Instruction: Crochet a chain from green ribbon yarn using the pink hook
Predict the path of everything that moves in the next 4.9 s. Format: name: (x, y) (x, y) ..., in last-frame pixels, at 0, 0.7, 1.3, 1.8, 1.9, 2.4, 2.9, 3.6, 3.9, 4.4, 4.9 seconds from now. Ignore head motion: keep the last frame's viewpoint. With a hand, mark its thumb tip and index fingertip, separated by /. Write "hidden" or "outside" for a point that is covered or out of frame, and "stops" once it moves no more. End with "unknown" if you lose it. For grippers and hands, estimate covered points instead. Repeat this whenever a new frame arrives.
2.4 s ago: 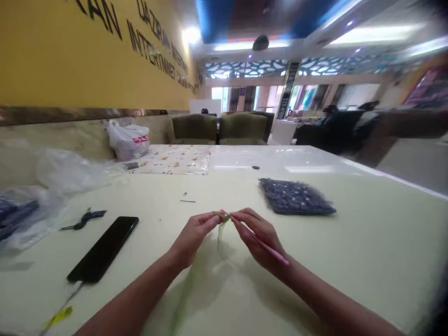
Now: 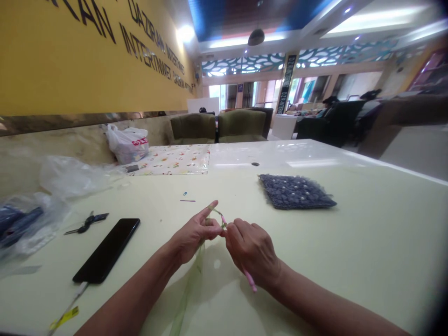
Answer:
pink crochet hook: (238, 253) (244, 251) (253, 234) (253, 231) (252, 231) (248, 234) (242, 241) (249, 243) (251, 232) (252, 227) (246, 239)
green ribbon yarn chain: (221, 226) (220, 228) (208, 223) (221, 225) (219, 226) (222, 229) (220, 230) (207, 225) (209, 224) (222, 224) (218, 230)
left hand: (223, 231)/(217, 203) (222, 231)/(224, 203) (213, 223)/(218, 200) (223, 222)/(233, 216) (221, 218)/(232, 218) (226, 227)/(226, 208) (227, 228)/(218, 203) (211, 224)/(220, 206) (214, 224)/(222, 208) (223, 224)/(233, 221) (224, 226)/(219, 202)
right hand: (230, 230)/(231, 241) (230, 233)/(230, 240) (233, 226)/(235, 238) (233, 221)/(222, 216) (233, 221)/(222, 216) (230, 226)/(220, 223) (228, 227)/(227, 228) (231, 231)/(232, 238) (232, 224)/(234, 237) (236, 218)/(226, 215) (228, 227)/(218, 223)

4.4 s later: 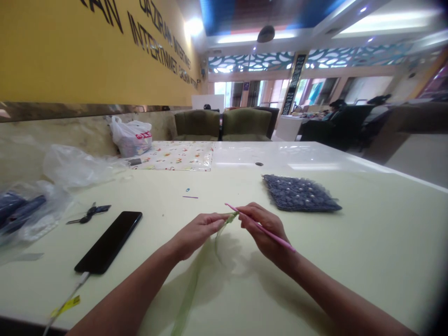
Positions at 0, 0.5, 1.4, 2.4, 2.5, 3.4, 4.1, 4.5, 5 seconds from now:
pink crochet hook: (259, 227) (252, 239) (248, 248) (257, 232) (258, 230) (251, 241) (245, 239) (248, 245) (258, 231)
green ribbon yarn chain: (227, 222) (223, 228) (218, 233) (226, 224) (227, 222) (223, 235) (220, 236) (218, 232) (211, 224)
left hand: (229, 222)/(239, 219) (229, 224)/(224, 199) (226, 224)/(228, 204) (228, 222)/(239, 219) (223, 221)/(234, 218) (233, 230)/(230, 205) (233, 229)/(226, 205) (228, 225)/(231, 208) (220, 221)/(225, 206)
right hand: (242, 216)/(232, 214) (233, 226)/(223, 221) (234, 231)/(238, 240) (240, 220)/(233, 223) (240, 218)/(235, 224) (235, 228)/(231, 230) (233, 228)/(233, 233) (235, 227)/(239, 237) (239, 222)/(242, 236)

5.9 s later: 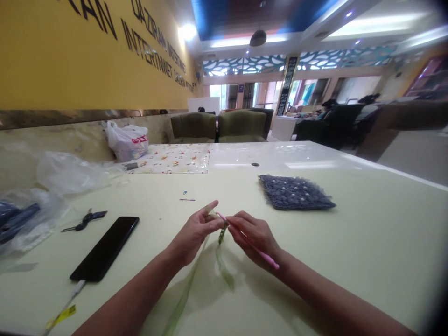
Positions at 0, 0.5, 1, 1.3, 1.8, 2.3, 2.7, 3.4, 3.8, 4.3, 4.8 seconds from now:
pink crochet hook: (249, 242) (244, 242) (245, 248) (248, 249) (246, 236) (253, 233) (254, 239) (252, 238) (249, 243) (242, 249) (241, 246)
green ribbon yarn chain: (222, 234) (215, 239) (213, 235) (207, 226) (218, 234) (228, 230) (215, 233) (212, 231) (213, 236) (215, 240) (217, 240)
left hand: (223, 220)/(218, 201) (228, 234)/(217, 201) (223, 227)/(227, 207) (213, 219)/(220, 204) (228, 232)/(233, 216) (223, 219)/(228, 212) (223, 222)/(221, 202) (221, 221)/(210, 190) (223, 224)/(207, 191) (227, 227)/(209, 200) (228, 228)/(208, 198)
right hand: (231, 227)/(224, 223) (228, 233)/(225, 234) (231, 231)/(232, 239) (233, 232)/(234, 241) (232, 225)/(226, 223) (236, 220)/(229, 222) (235, 227)/(222, 224) (233, 228)/(222, 228) (231, 230)/(223, 230) (228, 231)/(231, 238) (230, 230)/(232, 238)

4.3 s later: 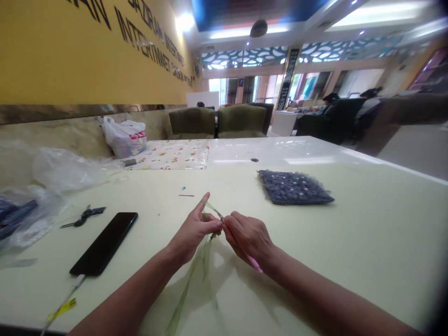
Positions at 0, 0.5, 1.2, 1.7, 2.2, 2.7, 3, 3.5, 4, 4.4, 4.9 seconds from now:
pink crochet hook: (240, 243) (239, 240) (247, 239) (247, 228) (248, 230) (247, 236) (240, 238) (246, 241) (250, 228) (249, 225) (263, 210)
green ribbon yarn chain: (214, 234) (215, 234) (207, 222) (217, 225) (212, 230) (214, 233) (215, 233) (207, 230) (209, 229) (213, 228) (225, 206)
left hand: (225, 222)/(208, 195) (226, 222)/(206, 193) (214, 214)/(214, 194) (224, 223)/(227, 204) (222, 218)/(227, 206) (223, 226)/(221, 197) (225, 223)/(218, 198) (215, 222)/(223, 201) (220, 222)/(225, 206) (224, 217)/(232, 208) (214, 212)/(218, 204)
right hand: (226, 225)/(229, 232) (228, 225)/(230, 232) (234, 224)/(237, 236) (232, 218)/(226, 219) (231, 219)/(221, 217) (228, 222)/(220, 224) (227, 222)/(223, 221) (230, 225)/(228, 229) (230, 219)/(227, 226) (232, 215)/(219, 211) (246, 199)/(236, 202)

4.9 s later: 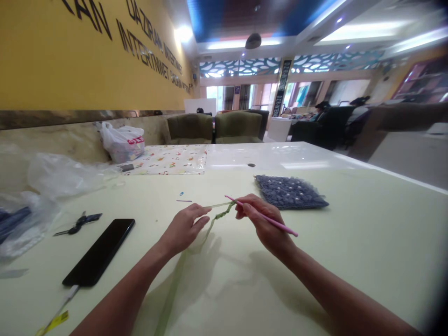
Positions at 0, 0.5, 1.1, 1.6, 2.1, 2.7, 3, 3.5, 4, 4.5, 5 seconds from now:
pink crochet hook: (260, 216) (246, 238) (238, 243) (242, 243) (243, 234) (246, 235) (243, 240) (236, 249) (246, 243) (247, 236) (243, 239)
green ribbon yarn chain: (223, 212) (211, 232) (214, 238) (205, 227) (215, 235) (220, 232) (217, 242) (212, 242) (202, 231) (222, 235) (224, 242)
left hand: (212, 217)/(216, 210) (221, 225)/(215, 200) (225, 226)/(224, 211) (210, 221)/(213, 203) (226, 231)/(230, 216) (218, 219)/(216, 201) (223, 230)/(217, 202) (224, 229)/(227, 212) (208, 220)/(215, 203) (225, 231)/(235, 222) (221, 224)/(217, 201)
right hand: (244, 204)/(234, 208) (228, 226)/(217, 224) (230, 226)/(228, 231) (228, 230)/(229, 237) (228, 225)/(219, 217) (229, 223)/(219, 221) (225, 228)/(218, 230) (227, 231)/(227, 235) (230, 232)/(229, 238) (230, 225)/(220, 220) (227, 227)/(218, 223)

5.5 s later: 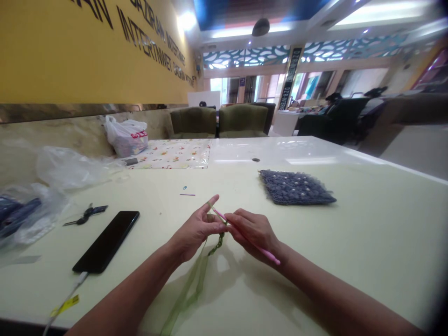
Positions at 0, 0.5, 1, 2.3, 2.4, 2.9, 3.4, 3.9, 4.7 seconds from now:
green ribbon yarn chain: (220, 241) (216, 237) (204, 228) (227, 243) (229, 242) (229, 243) (220, 242) (227, 243) (208, 234)
left hand: (228, 225)/(217, 196) (227, 222)/(227, 203) (212, 215)/(218, 195) (227, 227)/(228, 204) (227, 224)/(225, 201) (230, 224)/(228, 204) (222, 219)/(226, 203) (230, 222)/(229, 203) (210, 215)/(220, 199)
right hand: (229, 225)/(222, 220) (232, 221)/(238, 234) (234, 225)/(240, 238) (227, 225)/(222, 224) (228, 223)/(224, 221) (228, 224)/(228, 228) (229, 222)/(230, 228) (230, 221)/(233, 230) (231, 227)/(230, 233)

